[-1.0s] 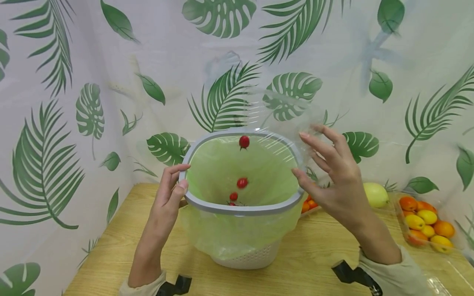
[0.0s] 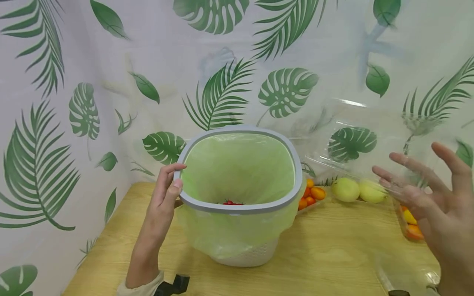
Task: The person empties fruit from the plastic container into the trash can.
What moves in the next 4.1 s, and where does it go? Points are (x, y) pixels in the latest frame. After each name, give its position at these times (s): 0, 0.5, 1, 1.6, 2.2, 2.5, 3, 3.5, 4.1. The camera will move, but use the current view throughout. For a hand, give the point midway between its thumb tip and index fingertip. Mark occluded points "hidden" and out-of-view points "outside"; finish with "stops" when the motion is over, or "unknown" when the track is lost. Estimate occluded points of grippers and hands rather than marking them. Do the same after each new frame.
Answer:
clear plastic container: (359, 148) (354, 190) (342, 228) (335, 243) stops
right hand: (412, 167) (378, 189) (363, 206) (364, 216) (345, 195) (327, 186) (317, 184) (318, 190) (319, 191)

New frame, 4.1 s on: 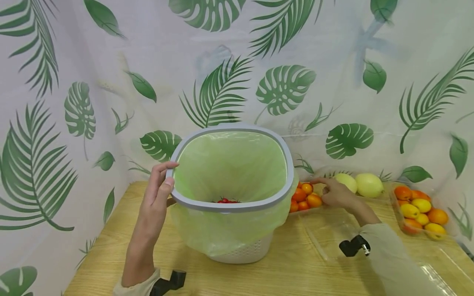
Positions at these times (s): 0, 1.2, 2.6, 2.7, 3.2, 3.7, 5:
clear plastic container: (304, 199) (318, 177) (327, 135) (321, 134) (294, 126) (275, 125) (272, 126)
batch of orange and yellow fruit: (304, 197) (319, 175) (326, 131) (320, 131) (294, 124) (276, 124) (269, 128)
right hand: (317, 187) (340, 166) (368, 132) (363, 131) (335, 125) (308, 128) (295, 137)

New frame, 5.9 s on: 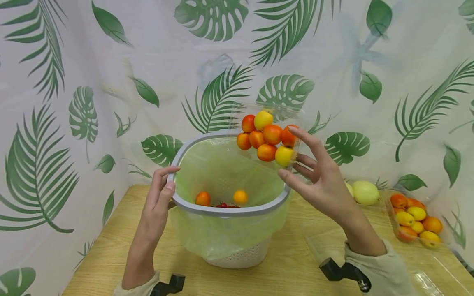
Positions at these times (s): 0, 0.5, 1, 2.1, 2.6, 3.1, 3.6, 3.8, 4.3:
clear plastic container: (268, 136) (268, 136) (266, 138) (265, 137) (264, 137) (263, 137) (265, 137) (271, 135) (336, 134)
batch of orange and yellow fruit: (267, 138) (267, 140) (264, 144) (257, 146) (256, 146) (253, 147) (227, 201) stops
right hand: (289, 153) (285, 159) (284, 162) (282, 164) (282, 165) (280, 165) (281, 165) (287, 165) (352, 163)

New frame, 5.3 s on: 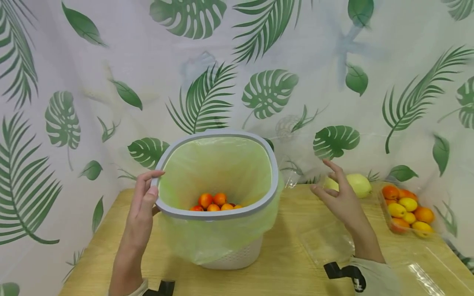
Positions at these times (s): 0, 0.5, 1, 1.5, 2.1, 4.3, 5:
clear plastic container: (305, 169) (292, 196) (292, 201) stops
right hand: (319, 170) (307, 181) (311, 182) (340, 172) (411, 174) (427, 221) (430, 211)

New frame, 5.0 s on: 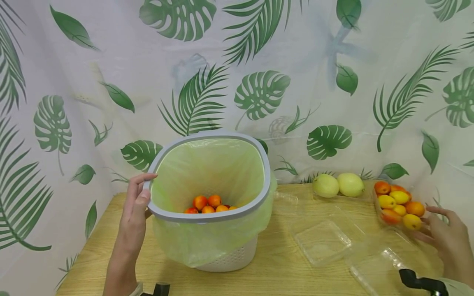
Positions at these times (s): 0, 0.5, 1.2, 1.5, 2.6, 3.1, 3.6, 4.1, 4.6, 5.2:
clear plastic container: (398, 208) (401, 195) (396, 172) (381, 167) (325, 159) (285, 145) (268, 138) (255, 129) (247, 124) (243, 123)
batch of orange and yellow fruit: (398, 206) (401, 193) (395, 172) (381, 166) (324, 158) (284, 143) (267, 138) (252, 131) (246, 129) (244, 135)
right hand: (421, 208) (419, 190) (420, 175) (410, 169) (366, 163) (323, 149) (302, 140) (285, 139) (275, 142) (268, 148)

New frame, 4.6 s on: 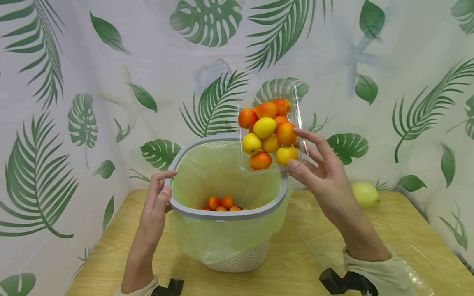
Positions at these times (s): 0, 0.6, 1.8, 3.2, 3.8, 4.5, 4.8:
batch of orange and yellow fruit: (268, 133) (266, 138) (267, 134) (260, 157) (266, 155) (241, 170) (220, 205)
right hand: (295, 147) (287, 153) (283, 157) (280, 161) (278, 163) (276, 164) (283, 164)

